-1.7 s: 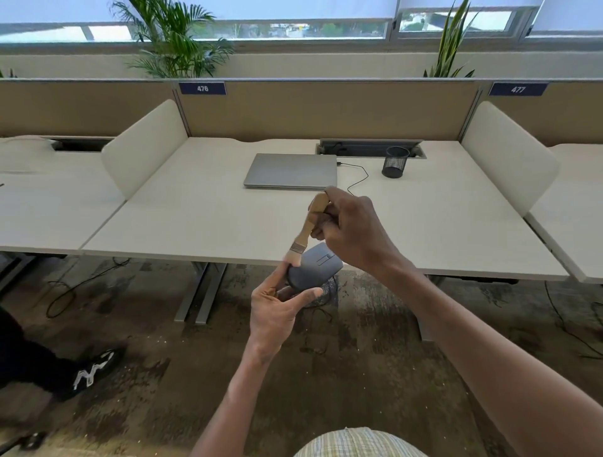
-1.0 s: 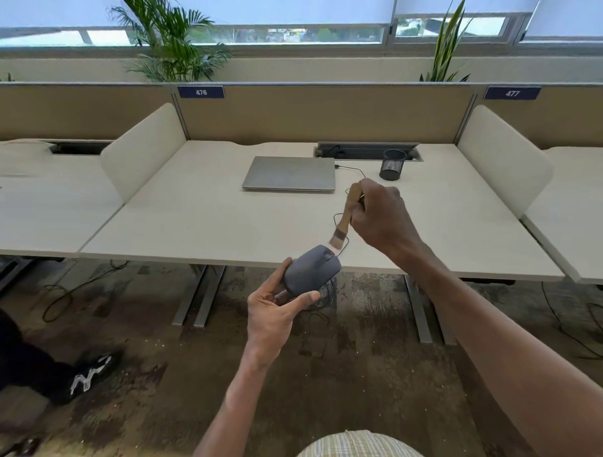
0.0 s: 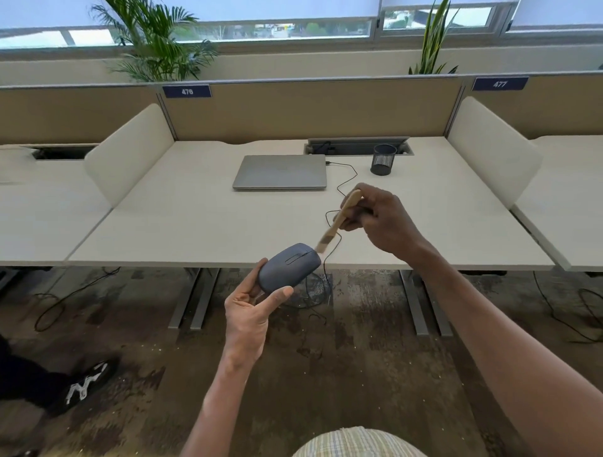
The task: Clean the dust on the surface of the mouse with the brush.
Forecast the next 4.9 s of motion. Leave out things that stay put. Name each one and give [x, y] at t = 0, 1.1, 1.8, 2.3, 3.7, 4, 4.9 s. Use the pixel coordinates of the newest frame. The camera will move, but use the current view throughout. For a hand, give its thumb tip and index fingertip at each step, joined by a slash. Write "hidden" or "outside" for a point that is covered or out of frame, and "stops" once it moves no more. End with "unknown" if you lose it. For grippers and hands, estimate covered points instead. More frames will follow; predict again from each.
dark blue wired mouse: [289, 268] [294, 271] [295, 272] [299, 273] [301, 248] [307, 250] [323, 247]
small wooden-handled brush: [338, 221] [314, 231] [310, 247] [346, 224] [352, 269] [376, 243] [399, 236]
left hand: [293, 290]/[269, 260] [301, 295]/[278, 260] [299, 294]/[277, 262] [303, 295]/[280, 264] [307, 263]/[279, 247] [313, 268]/[284, 248] [331, 261]/[297, 245]
right hand: [362, 215]/[350, 214] [338, 219]/[324, 218] [326, 230]/[316, 233] [363, 210]/[358, 212] [365, 274]/[365, 265] [384, 249]/[388, 241] [411, 242]/[414, 235]

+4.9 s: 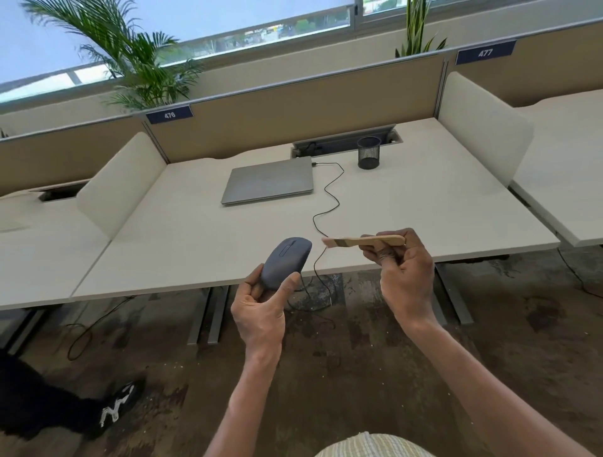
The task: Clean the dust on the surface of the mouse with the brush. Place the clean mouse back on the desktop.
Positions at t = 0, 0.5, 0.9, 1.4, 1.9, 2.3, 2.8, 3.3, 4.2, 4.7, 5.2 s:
dark blue wired mouse: [285, 263] [319, 250] [344, 248] [339, 209] [330, 180] [336, 168] [350, 155] [352, 157] [352, 160] [369, 177] [379, 192]
small wooden-handled brush: [364, 241] [360, 229] [391, 192] [407, 162] [382, 145] [386, 124] [381, 112] [370, 139] stops
left hand: [292, 278]/[262, 263] [329, 264]/[292, 256] [359, 256]/[319, 254] [351, 217]/[320, 217] [341, 186]/[315, 187] [346, 172]/[323, 175] [363, 157]/[338, 161] [363, 160]/[340, 165] [364, 163]/[343, 165] [380, 185]/[361, 181] [372, 208]/[378, 189]
right hand: [377, 246]/[378, 238] [371, 226]/[372, 212] [402, 183]/[400, 176] [420, 155]/[418, 149] [391, 140]/[388, 138] [397, 118]/[393, 119] [391, 102]/[387, 97] [375, 131]/[369, 128] [374, 137]/[371, 141] [373, 176]/[374, 169] [384, 196]/[386, 191]

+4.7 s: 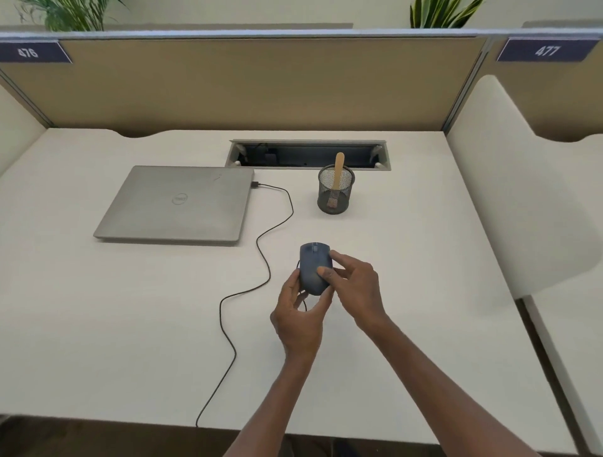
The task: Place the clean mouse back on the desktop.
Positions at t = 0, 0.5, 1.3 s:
dark blue wired mouse: [316, 268] [328, 291] [326, 297]
left hand: [329, 290]/[301, 271] [311, 316]/[325, 292] [295, 298]/[305, 299]
right hand: [321, 271]/[327, 251] [334, 300]/[341, 285] [343, 295]/[350, 305]

